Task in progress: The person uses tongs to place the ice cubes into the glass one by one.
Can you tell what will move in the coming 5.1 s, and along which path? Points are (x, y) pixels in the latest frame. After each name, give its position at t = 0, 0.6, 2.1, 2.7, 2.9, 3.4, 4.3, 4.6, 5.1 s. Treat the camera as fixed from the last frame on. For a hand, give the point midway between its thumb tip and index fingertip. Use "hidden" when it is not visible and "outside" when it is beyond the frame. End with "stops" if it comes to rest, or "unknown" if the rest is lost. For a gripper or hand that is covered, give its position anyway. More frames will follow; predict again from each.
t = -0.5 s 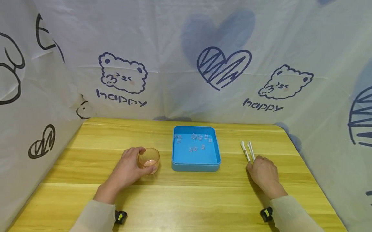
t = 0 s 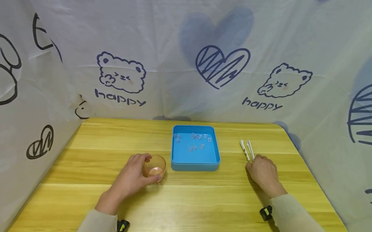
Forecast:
small amber glass: (155, 168) (166, 176) (180, 180) stops
white-tipped tongs: (249, 157) (250, 156) (250, 156) (251, 156) (252, 155) (247, 144) (217, 144) (214, 145) (211, 147)
left hand: (157, 164) (167, 173) (179, 177) stops
right hand: (249, 162) (249, 162) (249, 162) (252, 162) (252, 162) (247, 151) (222, 148) (219, 149) (218, 150)

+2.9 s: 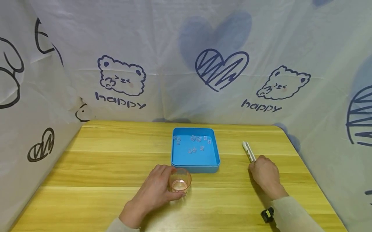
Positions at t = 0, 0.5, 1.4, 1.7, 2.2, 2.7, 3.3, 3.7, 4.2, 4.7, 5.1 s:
white-tipped tongs: (252, 157) (246, 146) (217, 146) (214, 147) (211, 149) (209, 152) (207, 152) (208, 152) (208, 153) (201, 168) (199, 178)
clear ice cube: (195, 150) (195, 150) (195, 150) (195, 150) (195, 150) (195, 150) (195, 150) (195, 148) (194, 148) (182, 162) (178, 172)
right hand: (252, 163) (247, 153) (222, 150) (219, 151) (217, 152) (215, 155) (213, 155) (214, 156) (215, 157) (213, 172) (209, 180)

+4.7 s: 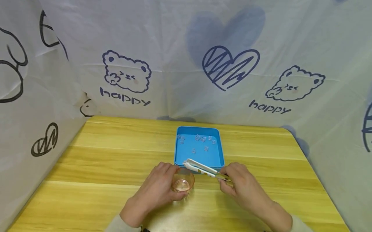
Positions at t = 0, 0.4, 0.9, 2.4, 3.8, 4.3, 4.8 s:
white-tipped tongs: (206, 170) (203, 180) (203, 181) (204, 181) (210, 151) (208, 153) (208, 154)
clear ice cube: (186, 163) (182, 173) (182, 173) (184, 183) stops
right hand: (218, 175) (213, 182) (213, 183) (213, 183) (215, 155) stops

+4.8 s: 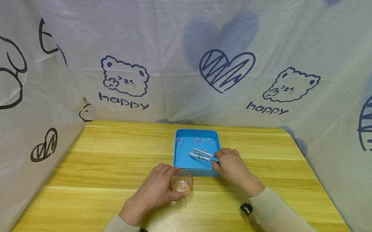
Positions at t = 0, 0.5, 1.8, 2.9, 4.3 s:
white-tipped tongs: (206, 156) (206, 156) (206, 157) (210, 158) (203, 182)
clear ice cube: (192, 153) (192, 153) (192, 153) (194, 152) (182, 175)
right hand: (212, 158) (212, 159) (213, 160) (216, 162) (212, 186)

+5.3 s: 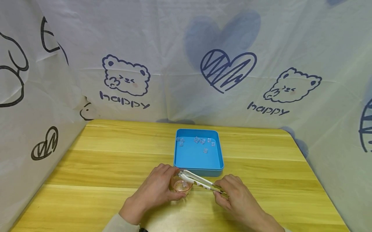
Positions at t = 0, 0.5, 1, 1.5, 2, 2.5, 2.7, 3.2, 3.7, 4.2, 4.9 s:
white-tipped tongs: (203, 182) (203, 182) (203, 182) (211, 162) (218, 151) (215, 154) (213, 156) (213, 157) (213, 157) (212, 156) (204, 176)
clear ice cube: (181, 174) (180, 186) hidden hidden hidden hidden hidden hidden hidden hidden hidden
clear ice cube: (206, 151) (206, 151) (206, 151) (206, 151) (206, 151) (206, 151) (206, 151) (203, 152) (202, 151) (199, 148) (183, 167)
right hand: (211, 186) (211, 186) (211, 186) (219, 167) (223, 158) (221, 160) (220, 161) (219, 163) (219, 163) (219, 164) (211, 181)

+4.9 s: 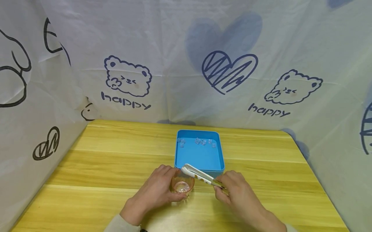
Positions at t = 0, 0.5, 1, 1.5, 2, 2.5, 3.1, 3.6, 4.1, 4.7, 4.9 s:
white-tipped tongs: (205, 177) (202, 183) (202, 183) (202, 183) (202, 183) (201, 183) (210, 162) (217, 149) (214, 146) stops
clear ice cube: (184, 168) (182, 175) (182, 175) (181, 175) (181, 185) hidden hidden hidden hidden hidden hidden
right hand: (212, 182) (209, 186) (210, 187) (210, 187) (210, 188) (210, 187) (218, 167) (222, 154) (221, 151) stops

